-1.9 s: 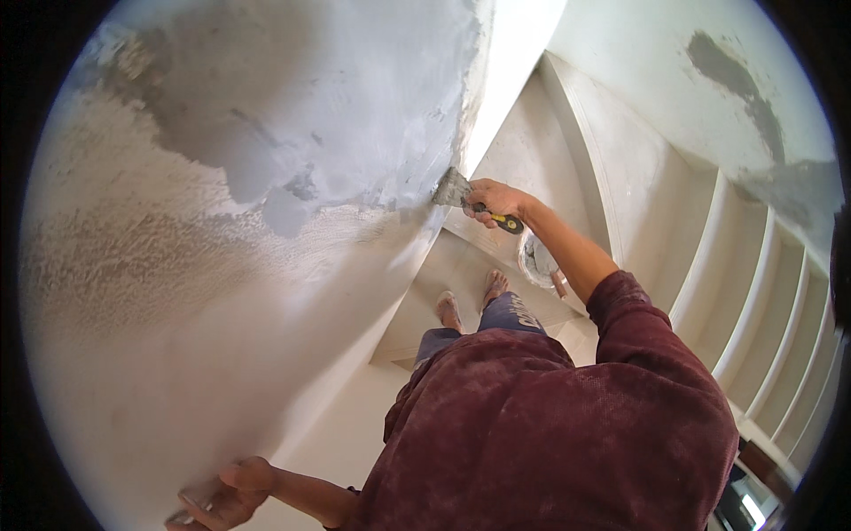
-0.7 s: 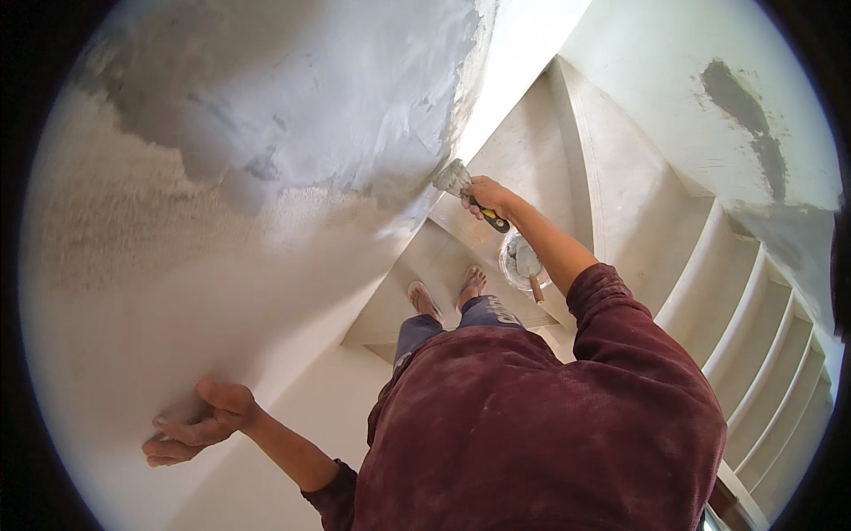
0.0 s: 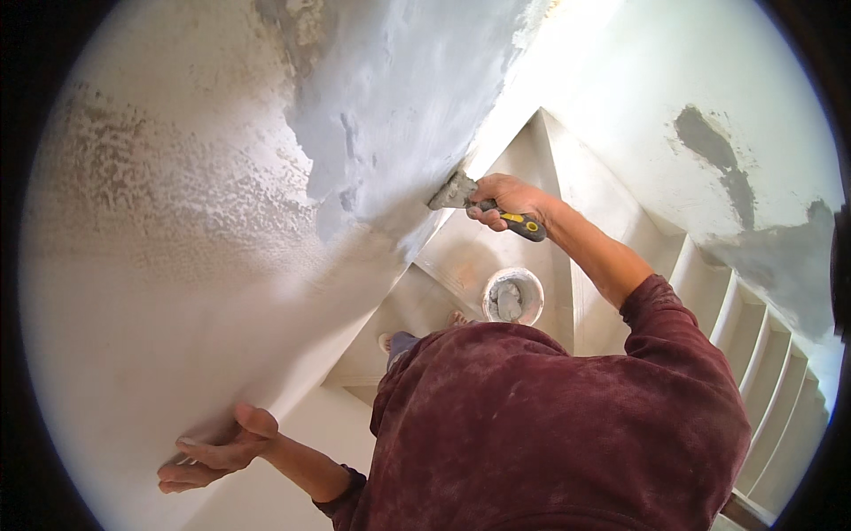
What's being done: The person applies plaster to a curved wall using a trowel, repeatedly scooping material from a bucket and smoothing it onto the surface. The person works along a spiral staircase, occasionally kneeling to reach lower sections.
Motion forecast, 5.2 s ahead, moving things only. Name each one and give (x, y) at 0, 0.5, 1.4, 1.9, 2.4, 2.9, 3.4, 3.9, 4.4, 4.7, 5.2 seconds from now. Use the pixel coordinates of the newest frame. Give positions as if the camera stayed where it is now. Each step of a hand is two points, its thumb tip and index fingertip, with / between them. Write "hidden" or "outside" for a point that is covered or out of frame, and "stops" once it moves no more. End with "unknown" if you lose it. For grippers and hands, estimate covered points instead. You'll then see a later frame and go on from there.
putty knife with black and yellow handle: (483, 204) (499, 204) (469, 235) (487, 230) (454, 216) (490, 218) (469, 224) (498, 205) (554, 229) (493, 242) (451, 243)
left hand: (241, 412)/(170, 442) (222, 400)/(162, 428) (241, 405)/(178, 431) (223, 395)/(165, 420) (228, 396)/(165, 424) (232, 395)/(164, 428) unknown
right hand: (471, 195)/(471, 204) (497, 198)/(493, 210) (456, 228)/(460, 238) (479, 222)/(479, 230) (445, 211)/(444, 219) (483, 208)/(483, 216) (459, 217)/(461, 224) (479, 191)/(484, 199) (536, 207)/(537, 233) (502, 224)/(492, 239) (455, 231)/(447, 237)

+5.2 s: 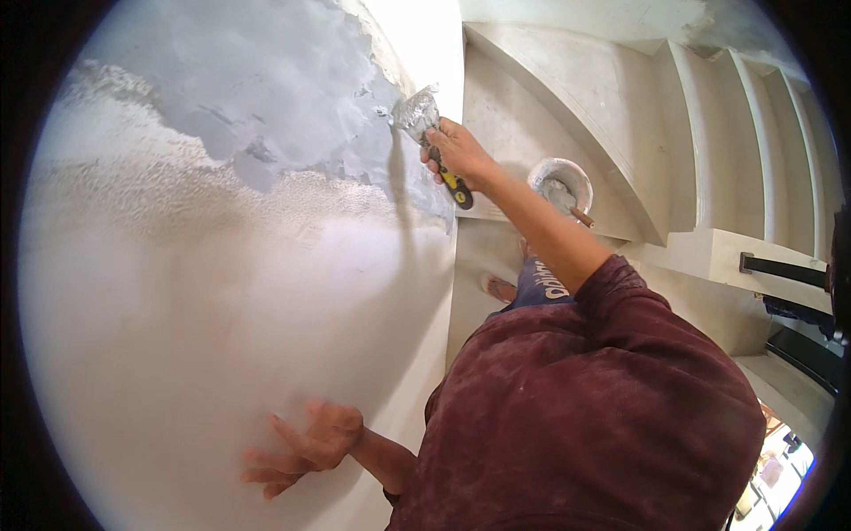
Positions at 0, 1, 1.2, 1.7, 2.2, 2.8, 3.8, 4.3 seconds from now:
putty knife with black and yellow handle: (432, 146) (470, 97) (472, 144) (449, 116) (478, 145) (446, 106) (459, 135) (416, 91)
left hand: (304, 406)/(261, 411) (297, 402)/(244, 422) (288, 388)/(233, 417) (298, 377)/(233, 419) (283, 377)/(227, 420) (303, 375)/(234, 419) (309, 378)/(242, 423) (324, 391)/(259, 421)
right hand: (427, 133)/(425, 143) (447, 93)/(455, 108) (460, 140)/(464, 148) (428, 115)/(437, 120) (462, 140)/(466, 147) (434, 102)/(436, 112) (444, 137)/(451, 142) (407, 83)/(427, 84)

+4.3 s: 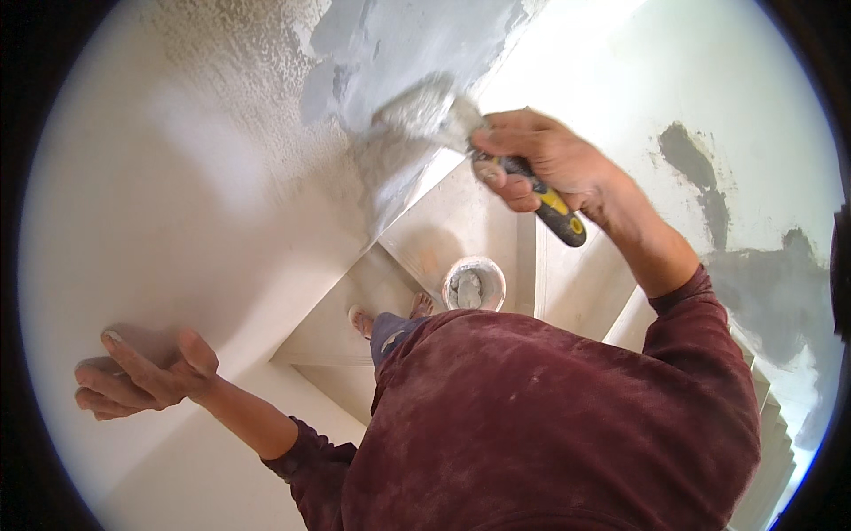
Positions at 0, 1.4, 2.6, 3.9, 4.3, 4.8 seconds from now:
putty knife with black and yellow handle: (485, 153) (427, 266) (427, 267) (394, 158) (453, 45) (427, 158)
left hand: (187, 335)/(109, 320) (423, 268)/(420, 272) (423, 264)/(426, 275) unknown
right hand: (487, 140)/(498, 157) (450, 315)/(456, 300) (453, 303)/(464, 297) (402, 173)/(386, 140) (448, 67)/(443, 27) (431, 176)/(428, 147)

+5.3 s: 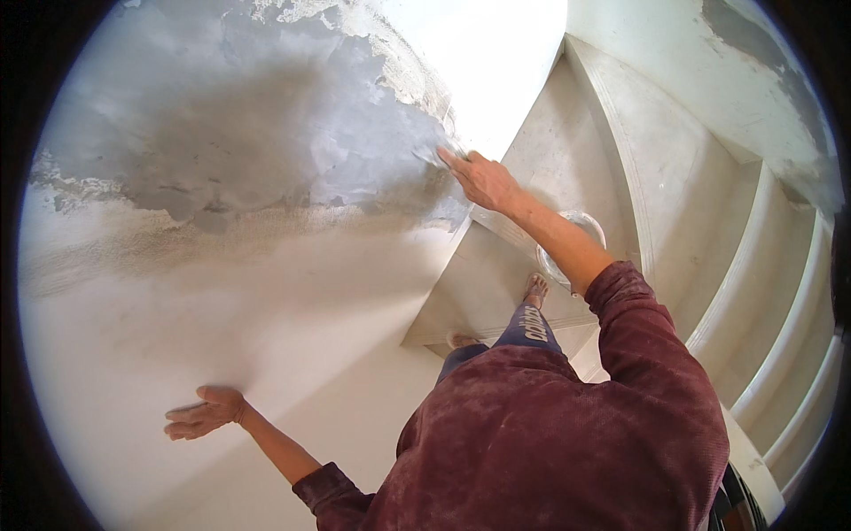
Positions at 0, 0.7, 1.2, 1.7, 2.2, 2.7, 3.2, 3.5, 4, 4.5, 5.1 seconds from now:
putty knife with black and yellow handle: (448, 165) (428, 208) (335, 165) (356, 197) (360, 176) (248, 141) (401, 218) (387, 202) (395, 226) (414, 234) (233, 89)
left hand: (193, 390)/(166, 415) (195, 392)/(164, 418) (200, 386)/(167, 410) (207, 377)/(171, 395) (207, 388)/(174, 397) (210, 389)/(179, 396) (213, 385)/(180, 398) (213, 391)/(178, 406) (213, 384)/(176, 401) (216, 387)/(181, 401) (220, 393)/(188, 401)
right hand: (458, 174)/(441, 150) (434, 223)/(416, 201) (348, 181)/(320, 142) (362, 222)/(351, 184) (371, 205)/(356, 168) (265, 171)/(235, 114) (406, 233)/(393, 201) (388, 223)/(368, 189) (391, 246)/(381, 215) (418, 251)/(405, 223) (231, 117)/(203, 77)

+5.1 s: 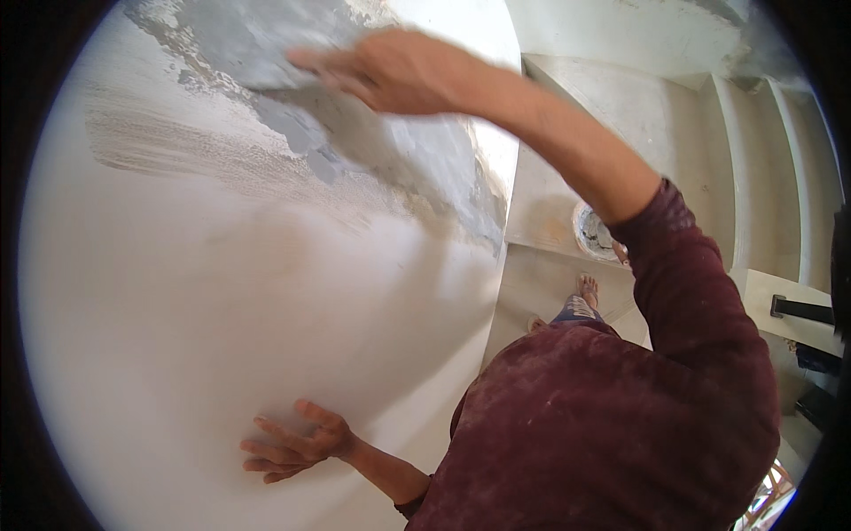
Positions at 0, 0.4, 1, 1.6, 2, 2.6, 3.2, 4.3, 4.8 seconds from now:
putty knife with black and yellow handle: (326, 66) (459, 168) (482, 217) (324, 84) (419, 107) (496, 192) (487, 157) (471, 140) (569, 306)
left hand: (294, 405)/(253, 416) (289, 404)/(249, 416) (289, 396)/(240, 414) (217, 159)/(166, 117) (243, 144)/(184, 95) (245, 145)/(187, 92) (326, 149)/(314, 86) (558, 392)/(559, 391) (570, 383)/(565, 380)
right hand: (328, 82)/(296, 62) (465, 178)/(445, 155) (487, 229)/(467, 213) (333, 109)/(299, 77) (425, 129)/(395, 95) (489, 194)/(467, 173) (491, 169)/(472, 150) (472, 155)/(463, 123) (569, 322)/(567, 295)

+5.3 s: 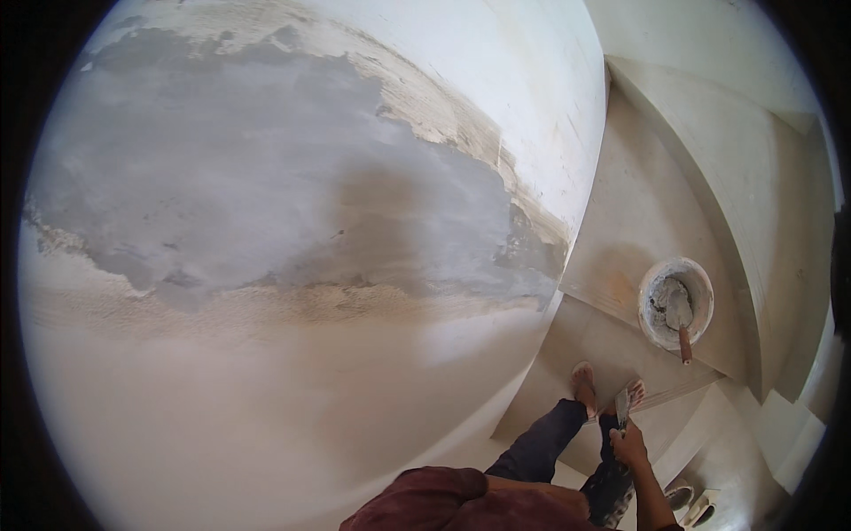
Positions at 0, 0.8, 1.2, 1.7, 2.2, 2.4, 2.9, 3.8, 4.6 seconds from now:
putty knife with black and yellow handle: (624, 417) (626, 352) (630, 335) (621, 307) (616, 310) (607, 309) (599, 309) (621, 295) (614, 301)
trowel with wooden handle: (681, 320) (681, 320) (681, 320) (675, 320) (689, 304) (692, 292) (699, 274) (671, 296) (704, 304)
left hand: (589, 520)/(590, 512) (600, 390)/(597, 390) (620, 358)/(626, 350) (613, 321)/(622, 315) (608, 319)/(613, 324) (599, 317)/(605, 324) (587, 319)/(596, 321) (614, 306)/(624, 299) (605, 305)/(611, 312)
right hand: (615, 432)/(622, 419) (624, 365)/(624, 354) (622, 347)/(618, 330) (671, 339)/(685, 324) (696, 326)/(701, 320) (701, 326)/(701, 316) (708, 305)/(710, 303) (680, 311)/(687, 309) (709, 356)/(711, 350)

